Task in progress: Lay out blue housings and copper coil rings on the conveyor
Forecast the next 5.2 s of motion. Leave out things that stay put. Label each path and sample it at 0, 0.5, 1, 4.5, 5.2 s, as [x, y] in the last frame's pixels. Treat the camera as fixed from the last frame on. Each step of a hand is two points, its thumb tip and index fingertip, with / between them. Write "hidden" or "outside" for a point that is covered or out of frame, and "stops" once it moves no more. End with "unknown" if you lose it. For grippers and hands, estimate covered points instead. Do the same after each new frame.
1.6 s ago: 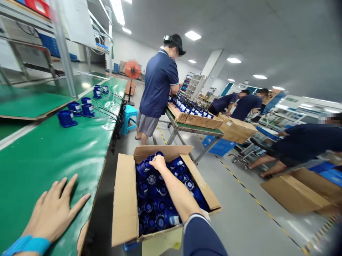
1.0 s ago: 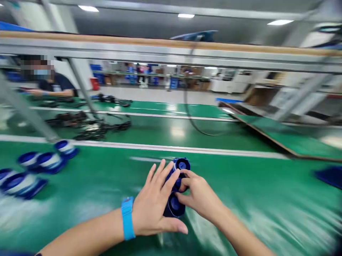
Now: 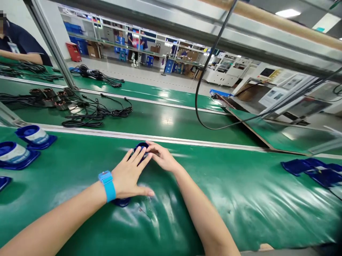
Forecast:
bunch of blue housings: [132, 171] [107, 170] [26, 176] [49, 133] [49, 133]
black cable bundle: [15, 100] [15, 100] [15, 100] [15, 100] [92, 109]
black cable bundle: [94, 115] [94, 115] [94, 115] [94, 115] [148, 114]
left hand: [153, 196]/[150, 155] [134, 187]/[132, 151] [56, 176]/[62, 147] [109, 148]/[114, 139] [93, 111]/[91, 107]
right hand: [148, 154]/[146, 152] [159, 149]/[160, 146] [155, 152]/[156, 150] [194, 169]/[191, 152] [148, 126]/[150, 125]

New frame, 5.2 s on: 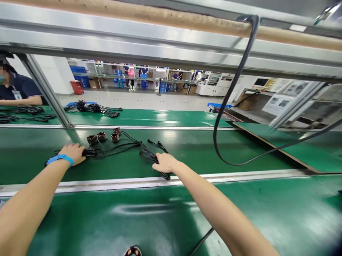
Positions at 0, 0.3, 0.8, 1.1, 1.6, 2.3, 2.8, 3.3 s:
black cable bundle: [85, 153] [122, 169] [153, 205] [145, 192] [153, 134] outside [287, 254] [287, 254]
black cable bundle: [152, 156] [170, 144] [147, 187] [140, 183] [150, 126] outside [281, 243] [281, 243]
pair of copper coil rings: [97, 139] [98, 140] [102, 141] [102, 141] [121, 153] [153, 173] [153, 164] [141, 212]
pair of copper coil rings: [116, 135] [116, 135] [116, 135] [116, 135] [116, 135] [116, 135] [116, 135] [173, 160]
left hand: [87, 153]/[85, 149] [115, 165]/[119, 160] [137, 196]/[141, 192] [119, 170]/[118, 170] [137, 113]/[143, 113] [159, 172]/[152, 169] [153, 175]/[149, 170] [146, 235]/[136, 238]
right hand: [154, 165]/[156, 161] [164, 144]/[166, 143] [137, 198]/[142, 176] [145, 204]/[144, 172] [156, 148]/[151, 120] outside/[290, 148] [202, 176]/[199, 168] [174, 159]/[173, 156]

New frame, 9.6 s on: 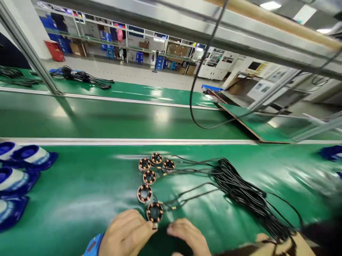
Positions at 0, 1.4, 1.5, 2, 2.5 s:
left hand: [148, 229]/[156, 227] [138, 171]/[145, 166] [142, 168]/[145, 166] [144, 159]/[142, 158] [144, 160]/[141, 156]
right hand: outside/[169, 235] [146, 154]/[145, 155] [146, 154]/[145, 155] stops

